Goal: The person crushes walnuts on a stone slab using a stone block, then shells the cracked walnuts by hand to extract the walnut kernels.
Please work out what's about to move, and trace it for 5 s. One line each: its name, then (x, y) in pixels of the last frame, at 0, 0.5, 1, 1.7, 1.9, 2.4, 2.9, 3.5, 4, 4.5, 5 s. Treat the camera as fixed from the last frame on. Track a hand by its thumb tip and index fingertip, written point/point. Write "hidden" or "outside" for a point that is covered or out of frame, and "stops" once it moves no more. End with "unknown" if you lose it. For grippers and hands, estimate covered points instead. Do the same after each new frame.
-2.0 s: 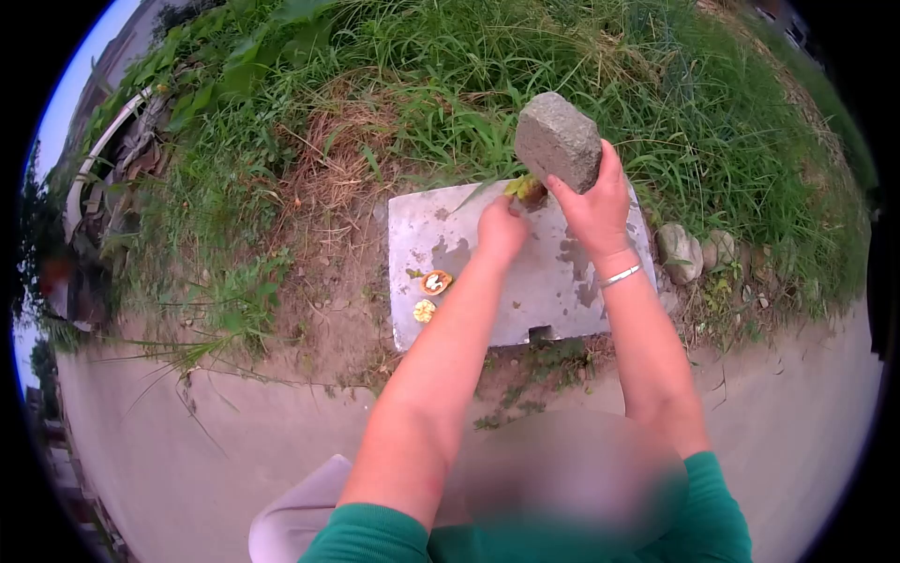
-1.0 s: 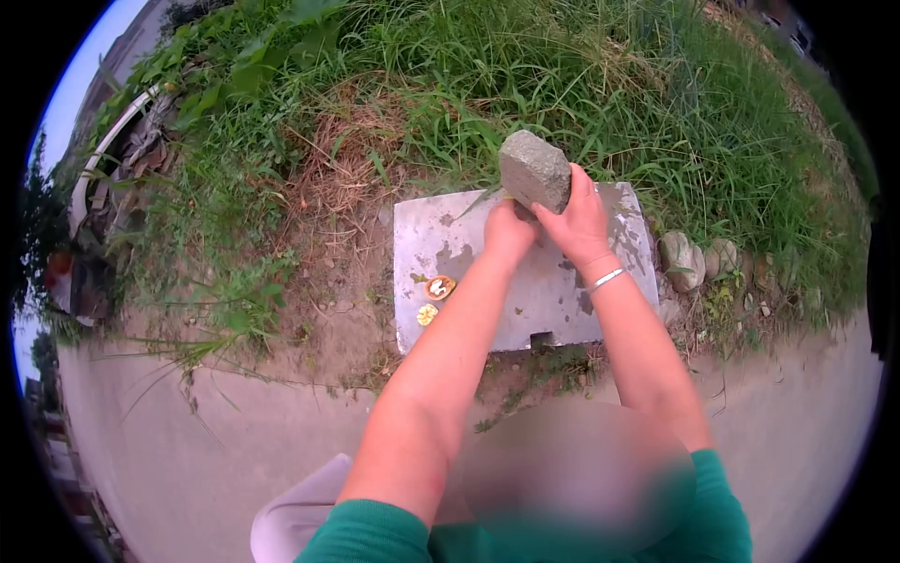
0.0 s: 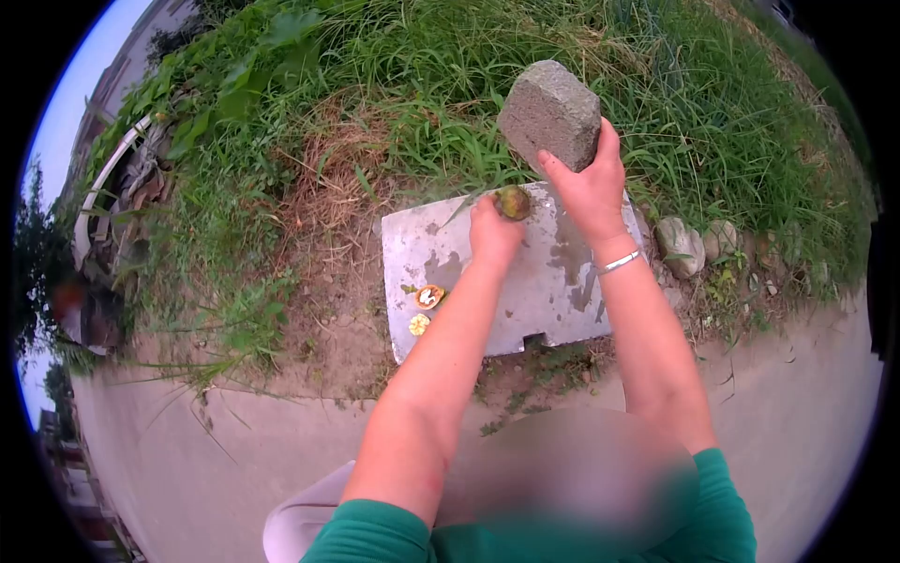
grey stone block: (550, 118) (554, 160) (583, 216) (539, 189) (560, 146) (558, 169) (553, 175) (567, 170) (613, 215) hidden hidden
left hand: (520, 226)/(490, 199) (499, 210)/(478, 190) (501, 226)/(494, 202) (526, 222)/(506, 205) (527, 220)/(504, 202) (531, 226)/(511, 207) (532, 224)/(509, 208) (532, 231)/(511, 214) (531, 221)/(509, 201) (589, 331)/(589, 304) (551, 360)/(555, 330)
right hand: (545, 156)/(594, 117) (551, 199)/(590, 159) (579, 249)/(618, 214) (541, 220)/(582, 179) (552, 186)/(601, 148) (557, 198)/(600, 163) (551, 206)/(592, 167) (563, 204)/(607, 173) (609, 253)/(645, 221) (559, 419)/(567, 385) (521, 449)/(532, 433)

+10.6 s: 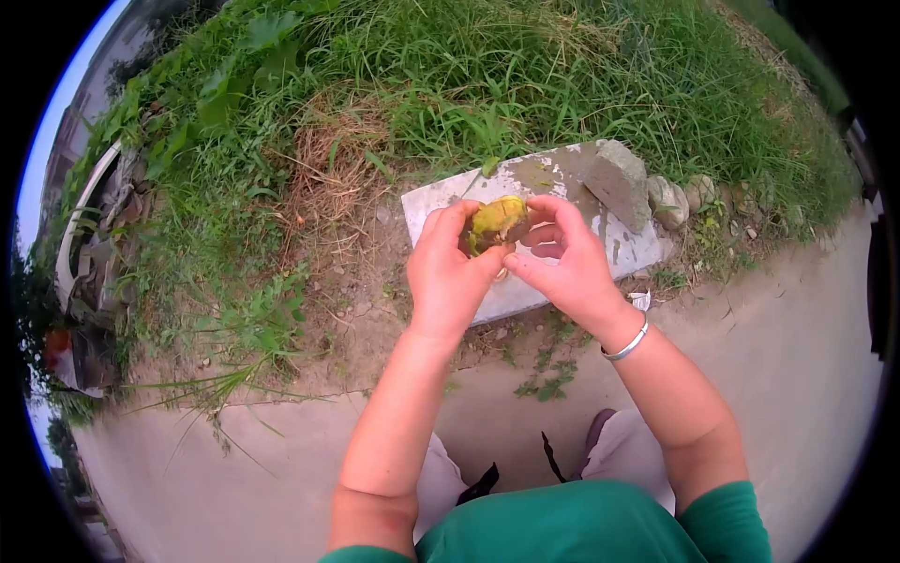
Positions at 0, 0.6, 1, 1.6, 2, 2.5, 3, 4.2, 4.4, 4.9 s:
green-husked walnut: (496, 222) (491, 236) (482, 236) (481, 245) (482, 250) (490, 255) (478, 251) (487, 259) (489, 264) (483, 271)
left hand: (500, 249)/(477, 208) (493, 257)/(474, 223) (487, 254)/(474, 227) (489, 264)/(474, 232) (491, 265)/(480, 238) (492, 269)/(484, 246) (477, 262)/(479, 244) (499, 276)/(496, 247) (500, 285)/(501, 256) (495, 289)/(497, 257)
right hand: (512, 259)/(533, 206) (518, 240)/(515, 218) (529, 237)/(514, 218) (506, 235)/(502, 226) (501, 244)/(497, 235) (511, 243)/(500, 236) (524, 236)/(510, 231) (497, 264)/(492, 247) (500, 267)/(493, 255) (512, 256)/(501, 250)

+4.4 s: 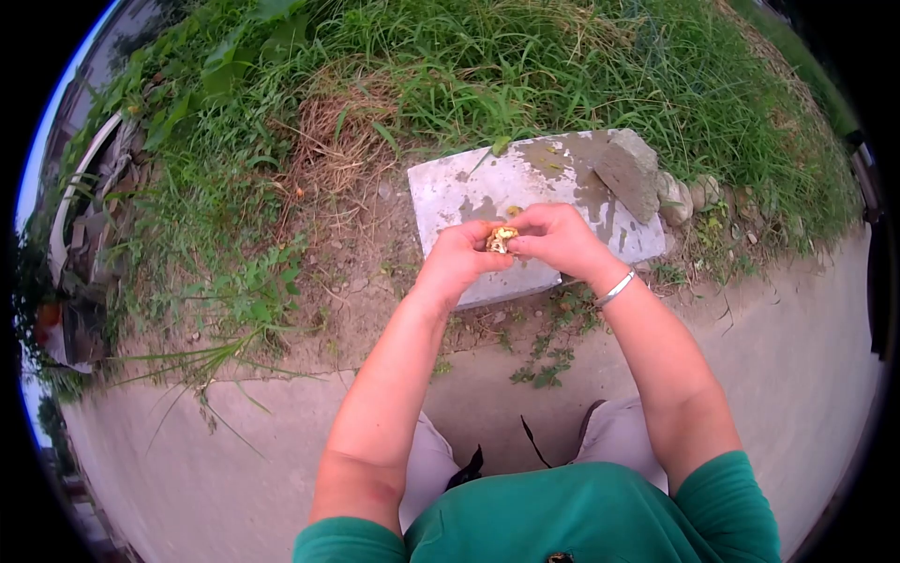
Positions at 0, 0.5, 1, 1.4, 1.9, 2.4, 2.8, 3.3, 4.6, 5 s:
green-husked walnut: (499, 239) (492, 246) (484, 236) (492, 229) (494, 233) (500, 233) (495, 227) (495, 220) (501, 222) hidden
pale walnut kernels: hidden hidden hidden hidden hidden hidden hidden hidden (540, 220) (583, 205)
left hand: (510, 261)/(512, 232) (504, 265)/(507, 233) (500, 250)/(493, 223) (497, 246)/(496, 217) (498, 252)/(501, 223) (503, 249)/(501, 222) (499, 235)/(495, 209) (492, 225)/(490, 206) (497, 228)/(495, 209) (498, 118)/(488, 104)
right hand: (511, 242)/(504, 231) (524, 232)/(512, 226) (521, 228)/(516, 216) (510, 229)/(506, 214) (503, 237)/(503, 228) (515, 225)/(509, 224) (514, 226)/(506, 214) (498, 232)/(499, 218) (541, 193)/(527, 199) (589, 176)/(572, 188)

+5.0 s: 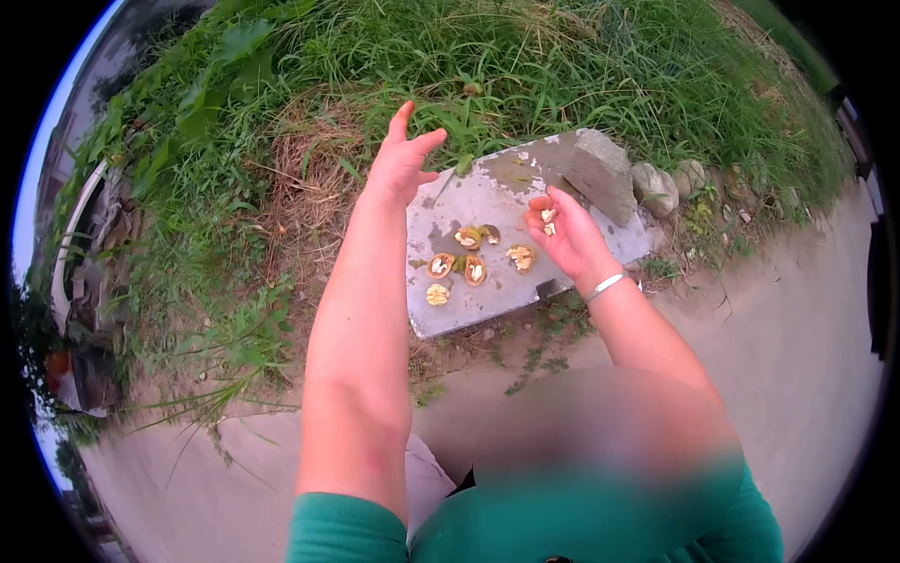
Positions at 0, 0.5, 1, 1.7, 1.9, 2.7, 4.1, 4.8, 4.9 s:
small walnut shell piece: (489, 234) (500, 229) (510, 200) (501, 212) (499, 209) (495, 210) hidden hidden hidden
walnut piece with exposed kernel: (520, 258) (520, 258) (520, 258) (520, 258) (520, 258) (520, 258) (514, 220) (501, 227) (502, 227)
pale walnut kernels: (548, 221) (551, 199) (536, 222) (518, 212) (521, 208) (533, 212) hidden (532, 221) (532, 222)
left hand: (447, 144)/(438, 128) (481, 217)/(490, 206) (501, 217)/(497, 195) (496, 232)/(491, 212) (497, 230)/(489, 211) (490, 219)/(482, 204) (521, 231)/(511, 205) (507, 239)/(500, 215) (505, 239)/(499, 215)
right hand: (551, 190)/(535, 205) (542, 177)/(530, 180) (516, 203)/(511, 204) (504, 217)/(499, 217) (503, 213)/(500, 213) (522, 194)/(511, 197) (527, 209)/(521, 212) (512, 226)/(512, 227) (514, 224)/(513, 227)

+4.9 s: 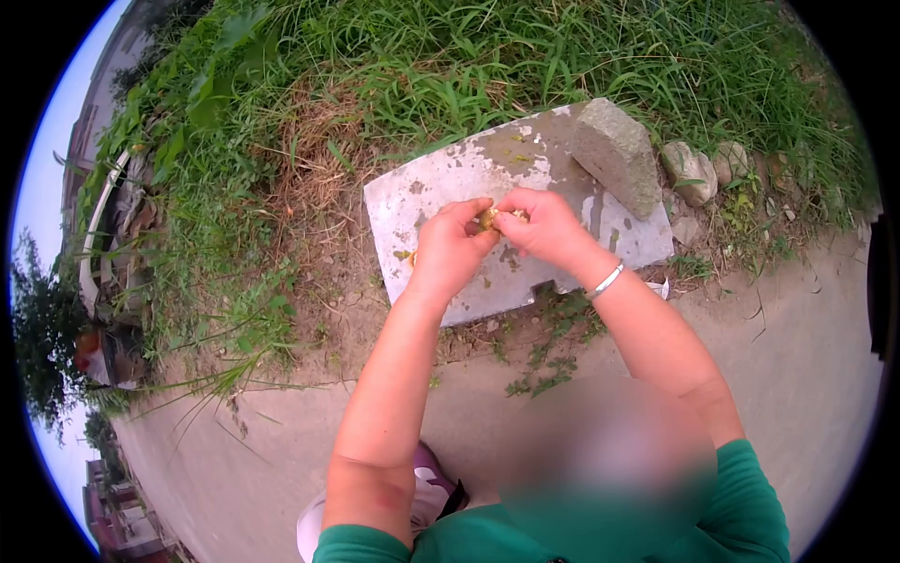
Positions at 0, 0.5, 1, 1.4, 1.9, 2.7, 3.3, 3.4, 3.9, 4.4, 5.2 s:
walnut half with husk: (465, 229) (465, 229) (465, 229) (468, 212) (491, 211) (546, 155) (534, 136) (536, 150) (522, 193) (509, 210) (515, 211)
pale walnut kernels: (520, 215) (526, 211) (540, 209) (525, 227) (524, 227) (528, 240) (576, 204) (574, 198) (561, 188) (546, 198) (548, 198)
left hand: (490, 234)/(485, 204) (487, 222)/(485, 190) (454, 219)/(459, 195) (470, 212)/(464, 209) (482, 198)/(488, 197) (474, 207)/(472, 182) (527, 145)/(527, 129) (525, 157)/(526, 140) (522, 212)/(518, 179) (516, 225)/(510, 181) (515, 228)/(511, 194)
right hand: (496, 218)/(498, 220) (535, 187)/(513, 193) (544, 176)/(522, 184) (506, 204)/(501, 205) (500, 206)/(496, 205) (506, 226)/(506, 232) (562, 177)/(553, 176) (562, 173)/(553, 163) (536, 185)/(527, 179) (517, 196)/(513, 197) (526, 207)/(517, 202)

